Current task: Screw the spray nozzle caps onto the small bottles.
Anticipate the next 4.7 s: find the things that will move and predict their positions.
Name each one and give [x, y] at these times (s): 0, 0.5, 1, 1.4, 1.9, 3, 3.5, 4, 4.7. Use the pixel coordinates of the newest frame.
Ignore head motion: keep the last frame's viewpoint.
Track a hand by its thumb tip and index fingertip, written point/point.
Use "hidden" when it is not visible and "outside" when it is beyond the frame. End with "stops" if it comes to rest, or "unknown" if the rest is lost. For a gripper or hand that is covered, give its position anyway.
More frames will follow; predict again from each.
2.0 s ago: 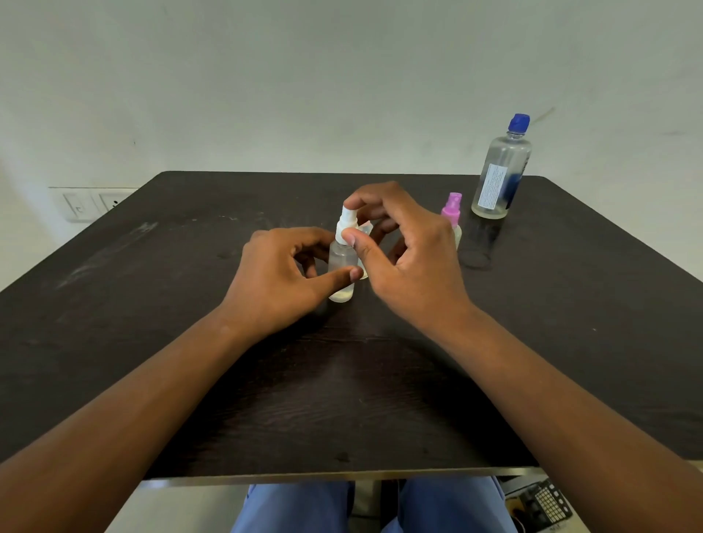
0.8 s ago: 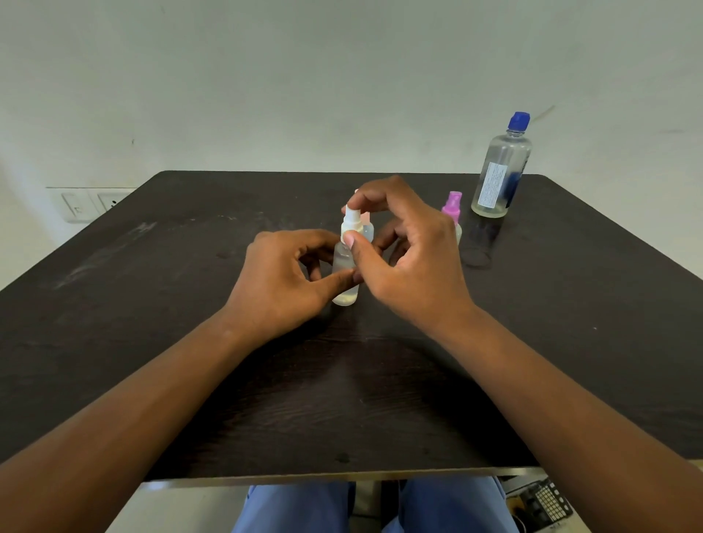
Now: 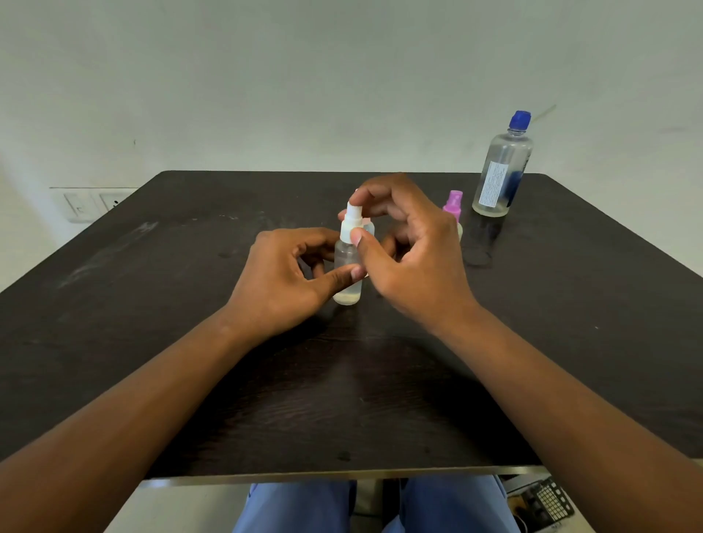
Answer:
left hand: [363, 266]/[364, 236] [360, 267]/[362, 245] [365, 270]/[365, 243] [362, 265]/[362, 240] [359, 266]/[362, 242] [360, 264]/[359, 259] [360, 260]/[367, 252] [359, 265]/[365, 247] [359, 268]/[365, 256]
right hand: [357, 232]/[363, 207] [347, 233]/[359, 208] [346, 228]/[371, 209] [341, 236]/[362, 205] [344, 242]/[350, 210] [359, 229]/[345, 212] [355, 228]/[351, 210] [353, 235]/[357, 212] [361, 227]/[352, 216]

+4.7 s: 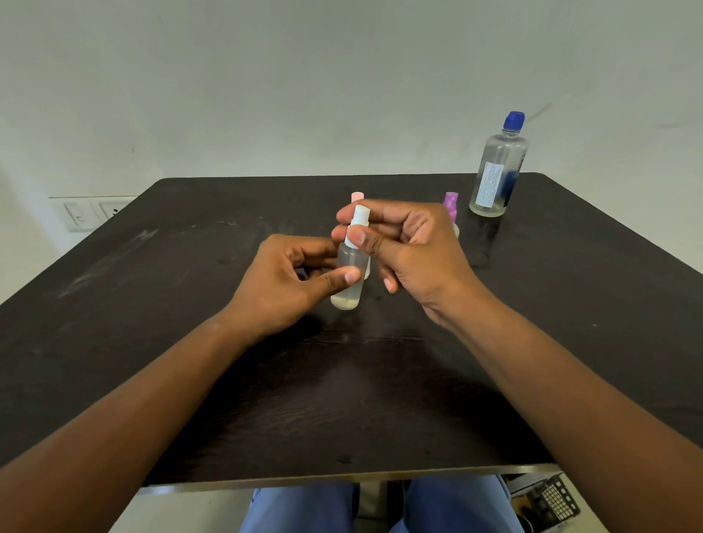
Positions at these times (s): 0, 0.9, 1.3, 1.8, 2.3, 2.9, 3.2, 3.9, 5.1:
small spray bottle with white nozzle: [353, 260] [343, 248] [320, 242] [312, 242] [310, 241] [294, 223] [258, 187] [227, 170] [233, 165]
small spray bottle with peach-pink nozzle: [361, 240] [361, 240] [361, 240] [356, 231] [359, 235] [348, 220] [301, 181] [268, 166] [270, 167]
left hand: [356, 271]/[361, 259] [358, 256]/[343, 232] [339, 246]/[317, 230] [339, 247]/[304, 231] [325, 253]/[303, 230] [311, 235]/[291, 214] [273, 195]/[254, 183] [237, 175]/[222, 167] [371, 302]/[363, 260]
right hand: [357, 231]/[347, 220] [378, 191]/[376, 190] [355, 244]/[369, 207] [334, 250]/[368, 228] [351, 264]/[355, 235] [333, 240]/[355, 205] [297, 195]/[309, 169] [265, 174]/[273, 156] [412, 253]/[414, 240]

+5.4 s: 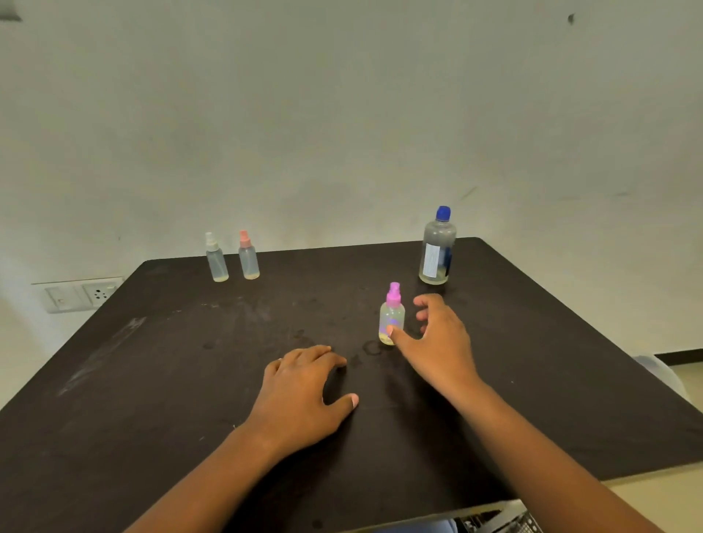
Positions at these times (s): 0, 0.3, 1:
small patterned spray bottle with purple nozzle: [392, 316] [393, 314] [306, 253]
left hand: [360, 390]/[349, 351] [361, 384]/[349, 351] [286, 303]/[263, 296]
right hand: [390, 329]/[414, 300] [373, 322]/[397, 306] [291, 257]/[308, 249]

